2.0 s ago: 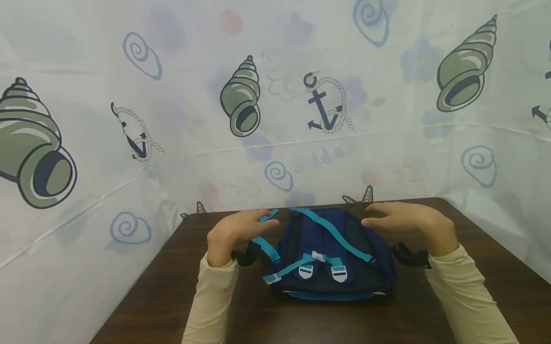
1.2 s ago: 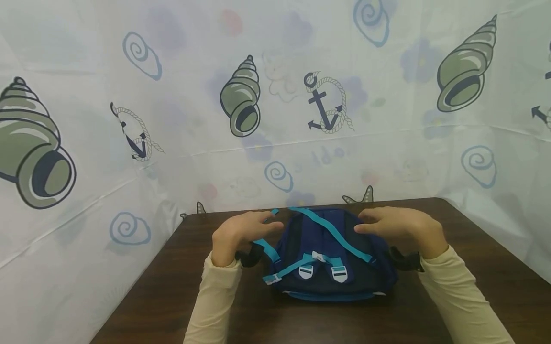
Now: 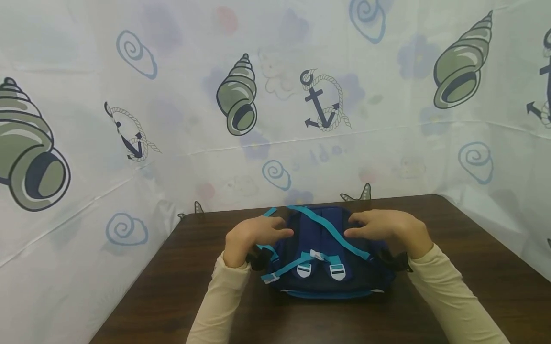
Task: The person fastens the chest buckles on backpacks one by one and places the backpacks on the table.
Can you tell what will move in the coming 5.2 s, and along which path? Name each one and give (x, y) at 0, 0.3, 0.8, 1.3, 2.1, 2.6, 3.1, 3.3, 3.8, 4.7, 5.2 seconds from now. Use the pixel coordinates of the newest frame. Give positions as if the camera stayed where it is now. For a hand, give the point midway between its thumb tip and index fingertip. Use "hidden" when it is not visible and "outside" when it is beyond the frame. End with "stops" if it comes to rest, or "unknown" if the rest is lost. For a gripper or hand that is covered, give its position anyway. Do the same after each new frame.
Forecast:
left hand: (283, 229) (283, 236) (270, 276) (266, 279) (267, 253) (279, 237) (287, 213) (292, 205) (270, 166) (277, 192) (260, 191)
right hand: (339, 231) (334, 237) (321, 251) (314, 260) (312, 263) (313, 255) (311, 223) (315, 209) (336, 176) (341, 185) (359, 178)

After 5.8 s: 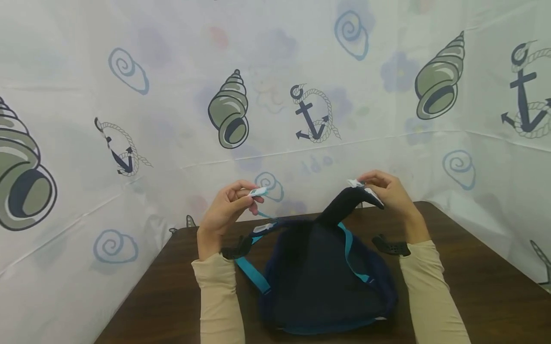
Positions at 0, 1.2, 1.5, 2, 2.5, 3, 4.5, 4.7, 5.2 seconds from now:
navy backpack with teal straps: (325, 275) (334, 286) stops
left hand: (250, 193) (278, 198) (278, 196) (274, 189) (275, 191) (276, 193) (280, 198) stops
right hand: (353, 183) (343, 184) (344, 184) (344, 190) (343, 188) (342, 190) (339, 190) stops

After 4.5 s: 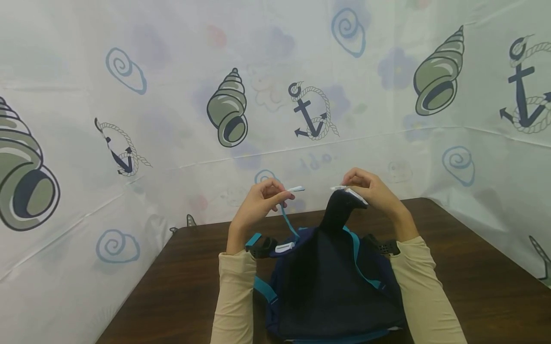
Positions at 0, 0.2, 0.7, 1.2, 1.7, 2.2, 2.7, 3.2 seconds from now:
left hand: (280, 195) (279, 195) (280, 195) (283, 197) (295, 198) (297, 198) (298, 201) (296, 203)
right hand: (338, 186) (337, 187) (336, 187) (329, 190) (327, 189) (322, 190) (319, 195) (316, 202)

